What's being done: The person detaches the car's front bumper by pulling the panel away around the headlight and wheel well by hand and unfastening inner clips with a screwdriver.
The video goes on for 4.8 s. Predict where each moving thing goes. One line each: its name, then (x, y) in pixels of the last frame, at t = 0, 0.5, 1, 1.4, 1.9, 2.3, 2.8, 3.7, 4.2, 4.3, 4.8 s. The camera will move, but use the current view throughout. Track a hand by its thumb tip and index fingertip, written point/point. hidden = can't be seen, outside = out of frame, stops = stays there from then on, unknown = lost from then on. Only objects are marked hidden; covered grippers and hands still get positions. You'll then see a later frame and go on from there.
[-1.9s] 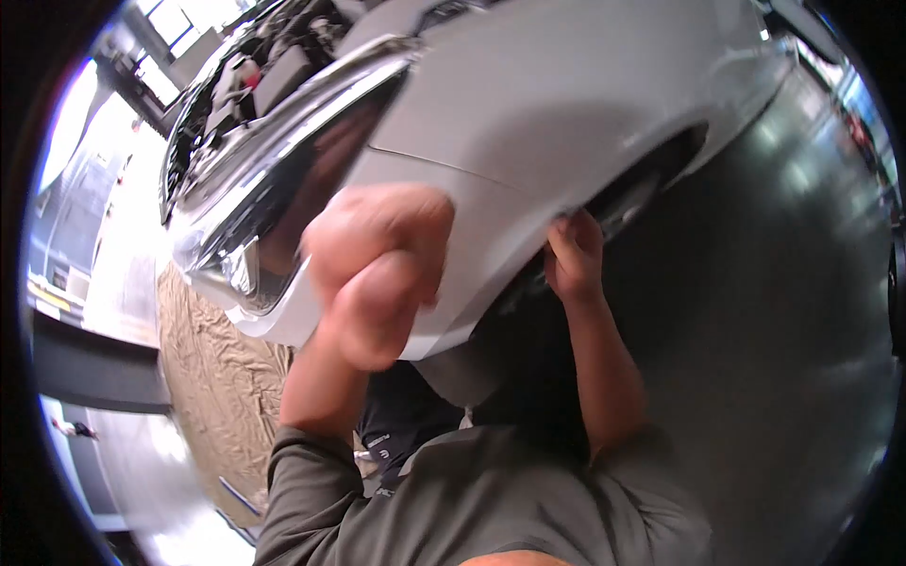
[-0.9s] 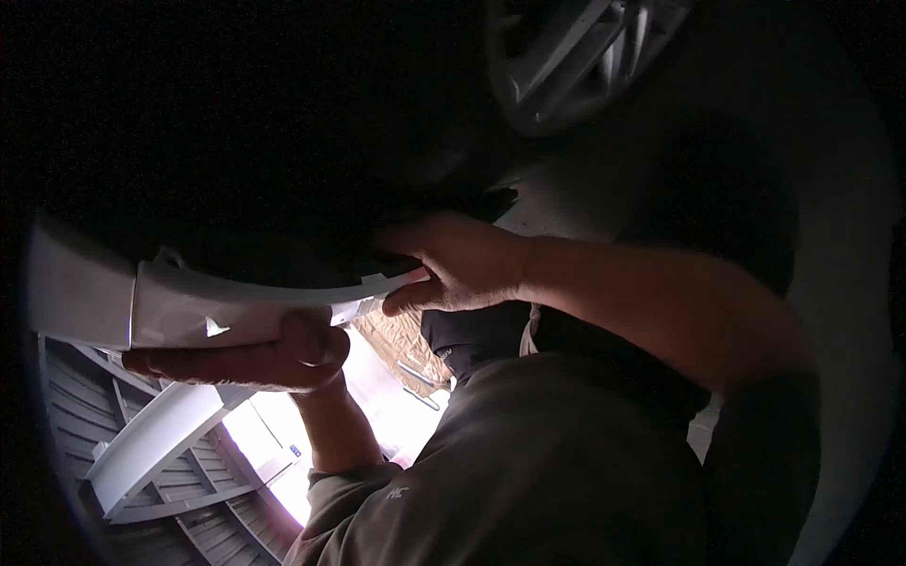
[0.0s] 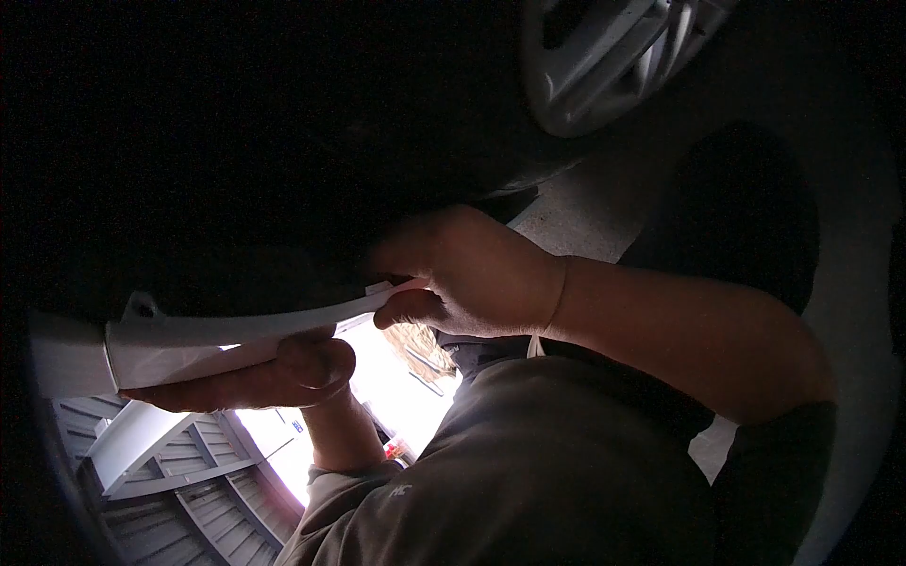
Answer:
white car front bumper: (241, 340) (235, 340) (233, 342) (236, 332) (240, 316) (260, 283) (288, 209) (393, 161) (369, 158) (363, 200) (355, 199)
right hand: (391, 321)/(379, 294) (382, 334)/(372, 298) (377, 326)/(376, 301) (373, 328)/(379, 300) (382, 338)/(391, 290) (525, 263)/(515, 223) (510, 213)/(504, 195) (534, 133)/(522, 129) (498, 129)/(490, 131) (492, 144)/(487, 144) (449, 174)/(441, 172)

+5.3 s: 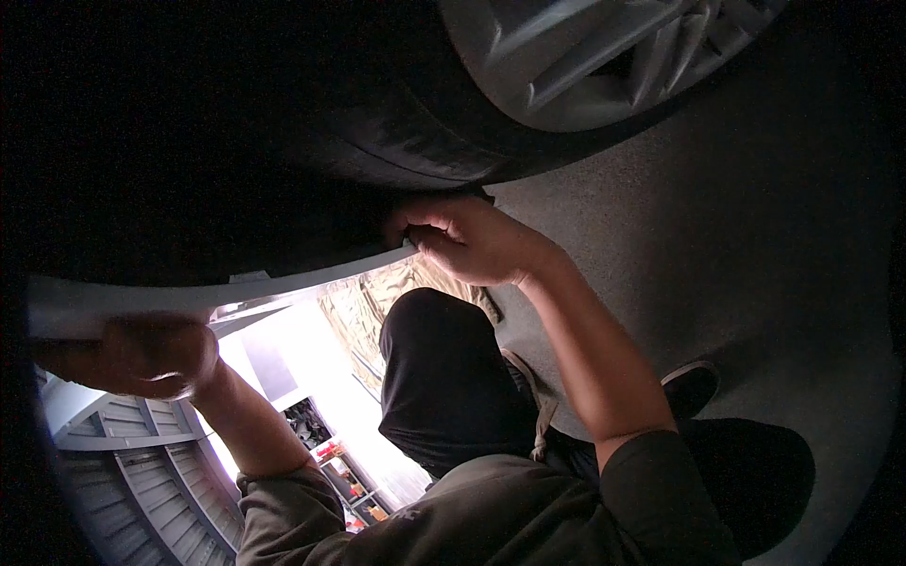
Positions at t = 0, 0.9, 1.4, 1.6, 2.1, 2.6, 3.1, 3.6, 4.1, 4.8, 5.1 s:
white car front bumper: (248, 294) (233, 297) (235, 303) (236, 303) (238, 302) (103, 303) (74, 313) (71, 298) (94, 289) (86, 287) (79, 295)
left hand: (160, 296)/(101, 311) (170, 290)/(98, 314) (173, 297)/(93, 329) (173, 301)/(87, 333) (172, 297)/(78, 327) unknown
right hand: (415, 242)/(390, 240) (421, 252)/(388, 234) (418, 257)/(395, 245) (415, 256)/(393, 243) (421, 262)/(386, 224) (248, 330)/(220, 257) (229, 331)/(211, 256) (230, 324)/(200, 249) (258, 311)/(222, 252) (244, 309)/(231, 241) (233, 312)/(228, 257)

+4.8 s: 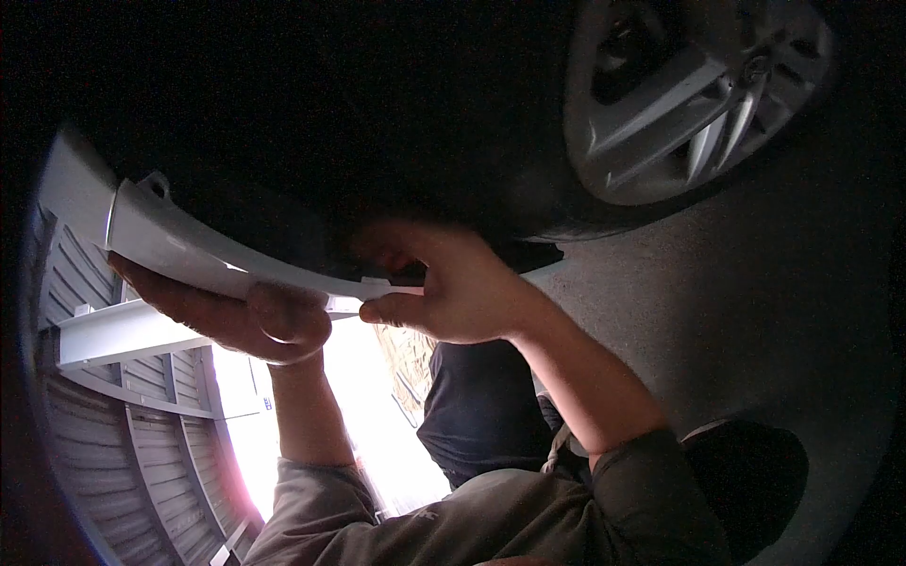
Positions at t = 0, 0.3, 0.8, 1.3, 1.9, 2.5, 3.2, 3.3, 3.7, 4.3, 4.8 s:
white car front bumper: (241, 269) (236, 273) (207, 252) (184, 234) (154, 236) (380, 283) (377, 288) (377, 287) (382, 299) (401, 319) (368, 319)
left hand: (311, 253)/(200, 260) (312, 265)/(215, 282) (401, 300)/(388, 219) (362, 291)/(354, 256) (333, 306)/(325, 270) (341, 285)/(307, 272) (328, 310)/(320, 268) (323, 307)/(319, 268) (314, 294)/(317, 253) (331, 310)/(342, 279) (464, 376)/(463, 367)
right hand: (361, 316)/(357, 265) (357, 317)/(355, 277) (382, 307)/(389, 285) (380, 312)/(381, 271) (368, 317)/(376, 276) (378, 309)/(384, 291) (374, 315)/(378, 290) (372, 321)/(376, 291) (435, 313)/(437, 258) (481, 320)/(482, 279) (477, 319)/(482, 279)

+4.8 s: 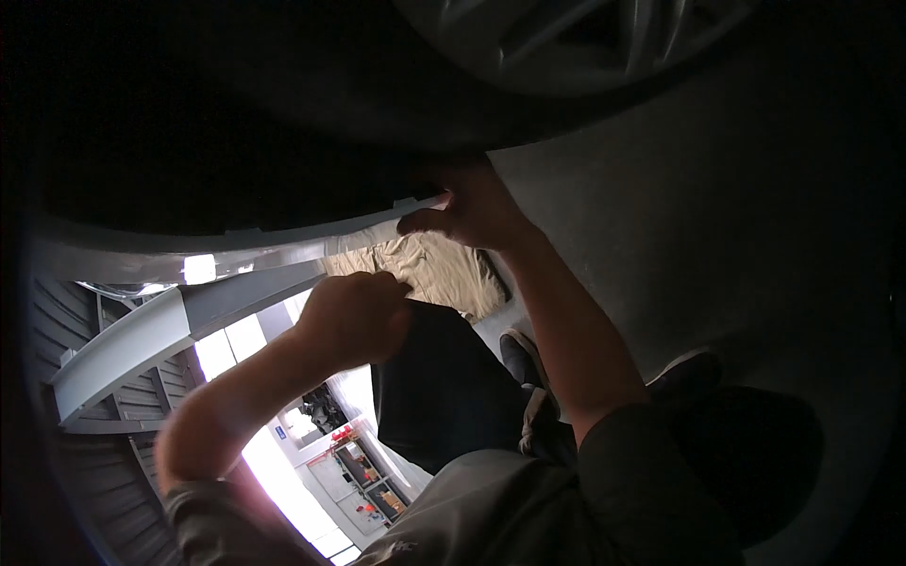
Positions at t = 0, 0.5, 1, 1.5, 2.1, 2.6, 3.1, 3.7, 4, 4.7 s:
white car front bumper: (255, 252) (270, 248) (252, 249) (240, 242) (244, 238) (229, 229) (226, 232) (249, 229) (251, 231) (237, 229)
left hand: (395, 311)/(392, 300) (420, 251)/(423, 232) (410, 245)/(425, 197) (418, 250)/(436, 224) (421, 257)/(434, 221) (429, 251)/(438, 213) (416, 234)/(419, 194) (422, 227)/(404, 185) (414, 227)/(402, 182) (399, 250)/(386, 257)
right hand: (398, 229)/(399, 176) (496, 173)/(496, 170) (486, 156)/(487, 148) (430, 175)/(426, 171) (403, 197)/(414, 196) (410, 181)/(432, 190) (418, 166)/(436, 178) (449, 166)/(447, 172) (453, 184)/(440, 179) (451, 172)/(431, 170)

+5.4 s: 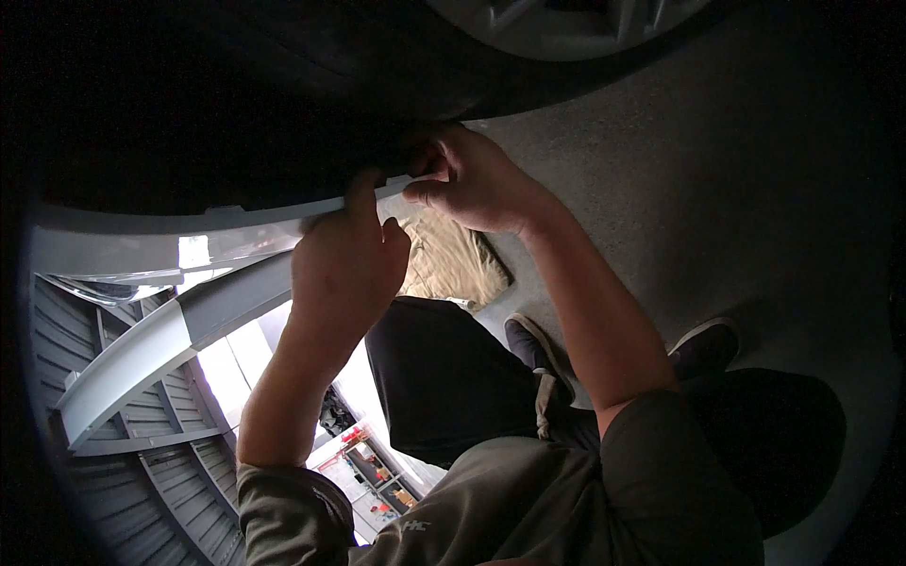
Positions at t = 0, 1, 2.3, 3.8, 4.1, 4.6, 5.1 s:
white car front bumper: (234, 236) (310, 228) (132, 245) (107, 242) (111, 244) (86, 243) (81, 244)
left hand: (383, 228)/(374, 184) (373, 173)/(382, 167) (380, 187)/(380, 176) (393, 190)/(397, 169) (392, 194)/(392, 173) (404, 200)/(393, 170) (398, 200)/(388, 177)
right hand: (399, 194)/(400, 157) (405, 191)/(397, 153) (403, 189)/(391, 168) (398, 200)/(405, 172) stops

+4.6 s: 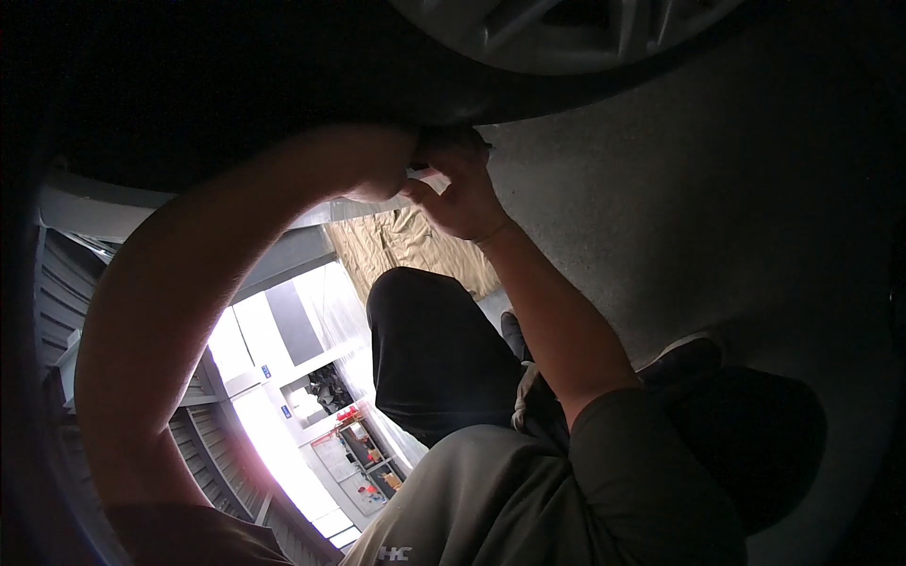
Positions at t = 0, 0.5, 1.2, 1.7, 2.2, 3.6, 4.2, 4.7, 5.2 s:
white car front bumper: (120, 209) (116, 210) (157, 212) (149, 213) (145, 218) (283, 140) (319, 155) (355, 129) (362, 78)
left hand: (409, 193)/(402, 165) (404, 192)/(398, 171) (345, 200)/(361, 175) (347, 202)/(358, 184) (344, 197)/(355, 191) (388, 211)/(388, 189) (338, 316)/(335, 307) (402, 312)/(405, 311) (391, 312)/(387, 317)
right hand: (398, 196)/(411, 170) (399, 197)/(410, 170) (401, 190)/(405, 168) (398, 192)/(400, 176) (399, 192)/(398, 183) (408, 194)/(410, 180) (401, 199)/(406, 181) (382, 211)/(386, 193) (403, 183)/(400, 163)

